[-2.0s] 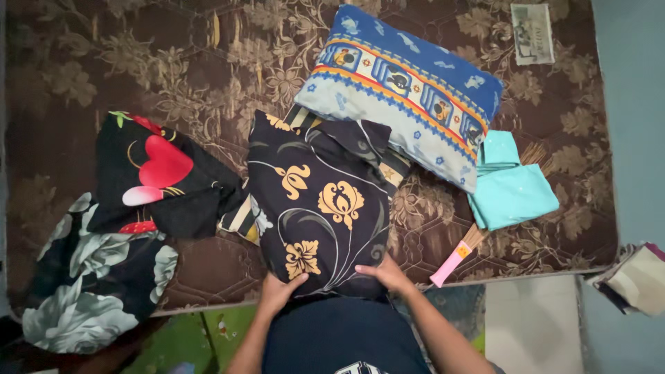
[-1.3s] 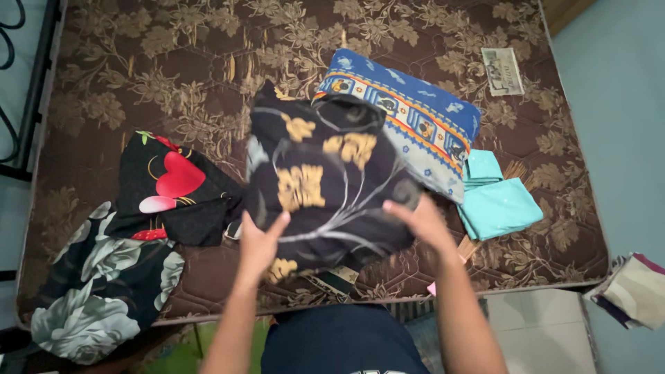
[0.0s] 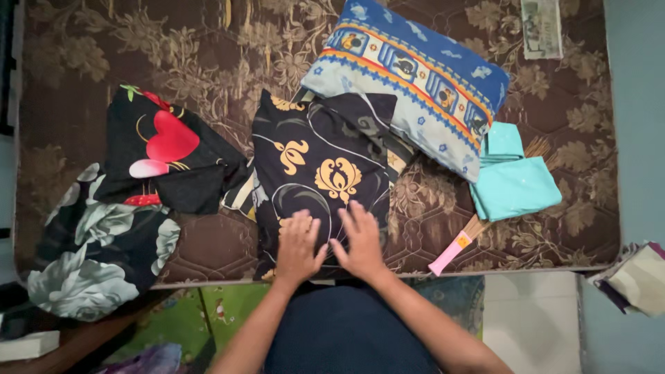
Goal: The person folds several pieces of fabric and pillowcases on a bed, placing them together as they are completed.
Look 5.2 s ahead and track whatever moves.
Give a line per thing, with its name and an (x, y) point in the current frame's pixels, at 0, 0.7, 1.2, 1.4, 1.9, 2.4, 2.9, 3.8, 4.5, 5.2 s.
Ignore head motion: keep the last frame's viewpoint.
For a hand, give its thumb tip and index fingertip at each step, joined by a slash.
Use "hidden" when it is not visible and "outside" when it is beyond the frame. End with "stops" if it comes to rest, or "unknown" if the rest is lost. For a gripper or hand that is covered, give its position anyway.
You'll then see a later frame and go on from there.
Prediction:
black pillow with gold floral pattern: (322, 185) (322, 185) (339, 179) (334, 185) (338, 182) (436, 220) (474, 243) (471, 225) stops
black pillowcase with grey-white roses: (99, 252) (99, 252) (99, 252) (99, 252) (99, 252) (99, 252) (99, 252) (99, 252) (43, 259) outside
black pillowcase with red heart: (168, 151) (168, 151) (168, 151) (168, 151) (168, 151) (168, 151) (168, 151) (168, 151) (168, 151) (127, 152)
left hand: (323, 246)/(313, 217) (284, 242)/(276, 225) (283, 252)/(268, 239) (289, 258)/(278, 246) (311, 243)/(308, 226) (427, 240)/(438, 207) (480, 248)/(475, 218) (239, 238)/(244, 236) (89, 259)/(102, 251) (125, 295)/(116, 273)
right hand: (334, 245)/(344, 214) (339, 244)/(344, 216) (297, 248)/(312, 213) (330, 234)/(364, 221) (371, 255)/(370, 250) (539, 339)/(573, 314) (495, 313)/(496, 307) (290, 232)/(286, 231) (201, 244)/(199, 244) (204, 266)/(190, 256)

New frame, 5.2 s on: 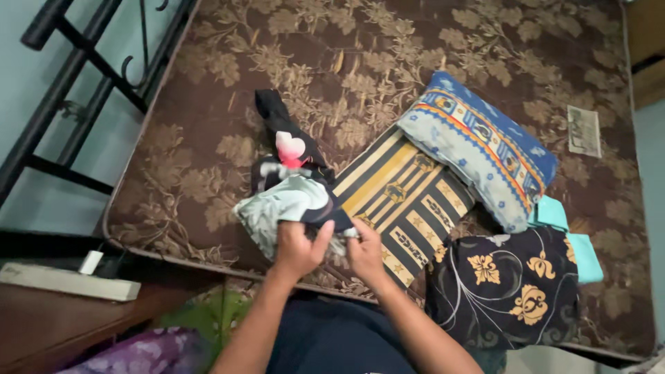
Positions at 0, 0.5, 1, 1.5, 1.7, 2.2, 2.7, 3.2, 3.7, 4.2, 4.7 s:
black pillowcase with grey-white roses: (291, 211) (426, 287) (487, 358) outside outside (456, 366) (390, 296) (328, 225) (311, 195) (316, 194) (321, 205)
black pillowcase with red heart: (289, 140) (292, 162) (268, 145) stops
left hand: (333, 223)/(325, 207) (337, 234)/(333, 231) (403, 331)/(401, 289) (381, 330)/(377, 313) (428, 338)/(425, 318) (347, 286)/(342, 281) (263, 197)/(256, 186) (252, 164)/(228, 148) (272, 179)/(256, 156) (298, 258)/(299, 252) (311, 271)/(299, 277)
right hand: (349, 233)/(340, 223) (463, 273)/(443, 268) (537, 327)/(507, 320) (547, 321)/(549, 315) outside/(507, 358) (474, 307)/(468, 296) (509, 215)/(508, 208) (463, 184)/(462, 171) (365, 204)/(374, 191) (319, 267)/(325, 259) (339, 256)/(342, 258)

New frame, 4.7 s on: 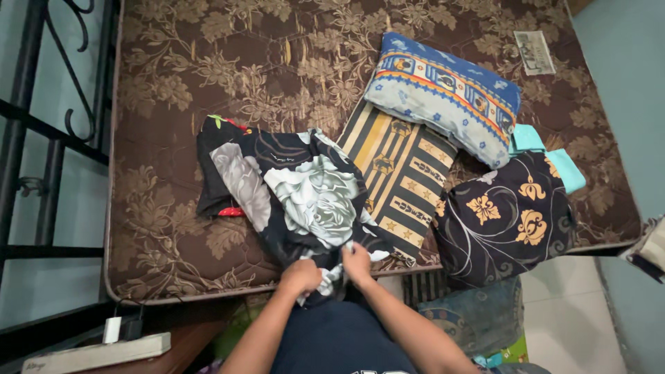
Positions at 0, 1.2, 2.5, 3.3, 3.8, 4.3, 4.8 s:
black pillowcase with grey-white roses: (310, 206) (330, 205) (347, 189) (363, 176) (364, 188) (332, 174) (318, 186)
blue cartoon-print pillow: (445, 96) (445, 96) (445, 96) (439, 97) (464, 86) (426, 266) (394, 305)
left hand: (322, 271)/(312, 280) (298, 187)/(292, 189) (376, 197)/(368, 200) (375, 152)/(363, 159) (351, 149)/(344, 166) (323, 163)/(315, 176) (318, 186)/(313, 191)
right hand: (342, 246)/(345, 246) (390, 227)/(388, 229) (408, 213)/(430, 203) (448, 131)/(450, 118) (543, 100)/(538, 97) (575, 247)/(554, 245) (397, 252)/(371, 229)

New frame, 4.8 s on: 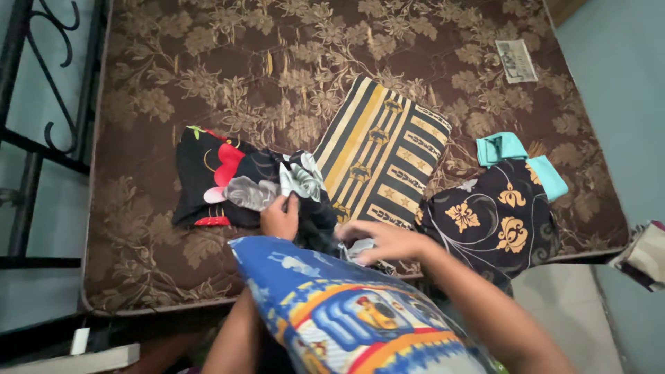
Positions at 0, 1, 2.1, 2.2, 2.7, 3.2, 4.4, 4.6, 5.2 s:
black pillowcase with grey-white roses: (291, 195) (275, 189) (301, 189) (308, 192) (343, 180) (346, 183) (323, 205) (322, 207) (317, 214)
blue cartoon-print pillow: (359, 317) (331, 296) (342, 282) (349, 282) (389, 245) (425, 239) (390, 251) (395, 258) (404, 283)
left hand: (294, 195)/(291, 200) (253, 206)/(246, 205) (288, 223)/(288, 211) (300, 228)/(297, 217) (326, 239)/(327, 227) (358, 215)/(350, 203) (332, 260)/(319, 261) (334, 246)/(317, 240) (363, 203)/(355, 193)
right hand: (361, 263)/(342, 239) (299, 236)/(311, 213) (343, 232)/(349, 198) (342, 231)/(346, 203) (408, 168)/(412, 167) (393, 262)/(382, 217) (386, 201)/(391, 183) (388, 213)/(392, 208) (390, 238)/(400, 230)

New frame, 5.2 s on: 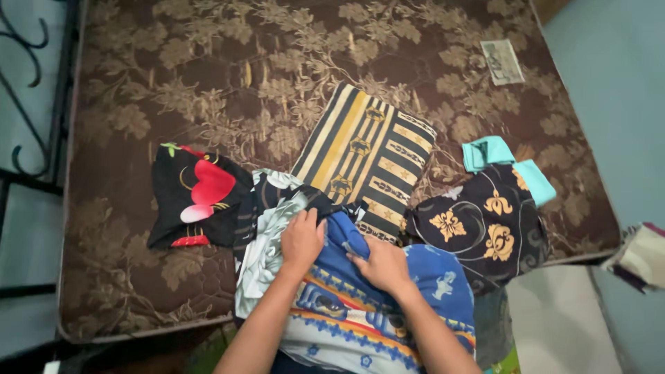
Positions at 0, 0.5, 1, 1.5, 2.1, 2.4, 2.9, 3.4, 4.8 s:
black pillowcase with grey-white roses: (275, 234) (303, 232) (325, 226) (356, 201) (363, 198) (335, 198) (340, 200) (314, 201) (309, 204)
blue cartoon-print pillow: (364, 301) (385, 307) (426, 286) (397, 278) (403, 276) (393, 270) (401, 265) (383, 255) (401, 244)
left hand: (322, 220)/(314, 210) (390, 235)/(383, 238) (422, 255)/(422, 253) (360, 263)/(362, 228) (348, 279)/(352, 275) (307, 262)/(307, 250) (335, 290)/(338, 282) (304, 278)/(302, 271) (369, 199)/(363, 191)
right hand: (348, 256)/(359, 246) (369, 251)/(377, 246) (384, 237)/(388, 237) (406, 213)/(404, 200) (387, 203)/(382, 190) (390, 218)/(388, 200) (387, 184)/(395, 178) (419, 215)/(447, 218) (424, 208)/(455, 176)

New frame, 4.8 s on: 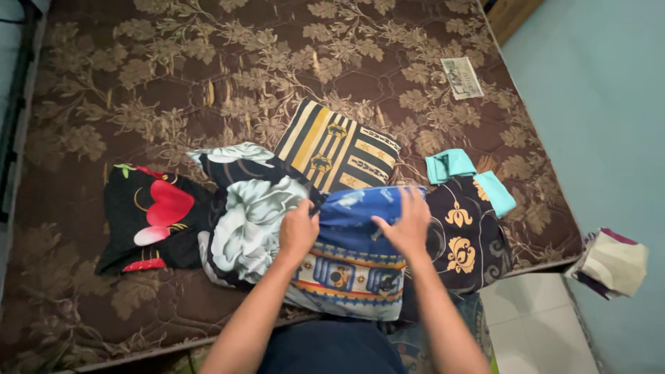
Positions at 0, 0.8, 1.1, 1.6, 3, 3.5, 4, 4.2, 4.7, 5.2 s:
black pillowcase with grey-white roses: (255, 220) (243, 213) (242, 172) (262, 161) (270, 185) (244, 203) (233, 198) (227, 205) (213, 215) (209, 215)
blue cartoon-print pillow: (351, 258) (348, 254) (305, 262) (288, 263) (267, 303) (257, 327) (251, 320) (255, 315) (257, 310) (265, 308)
left hand: (318, 213)/(312, 205) (335, 234)/(331, 231) (283, 231)/(286, 216) (201, 234)/(196, 221) (221, 236)/(223, 223) (221, 295)/(222, 287) (212, 284)/(207, 286) (199, 294)/(193, 296) (182, 283)/(173, 275) (275, 232)/(276, 226)
right hand: (374, 220)/(402, 187) (303, 238)/(306, 230) (311, 220)/(309, 210) (358, 199)/(355, 193) (293, 248)/(288, 241) (281, 245)/(276, 239) (233, 252)/(233, 244) (217, 254)/(216, 249) (292, 255)/(314, 248) (275, 270)/(281, 247)

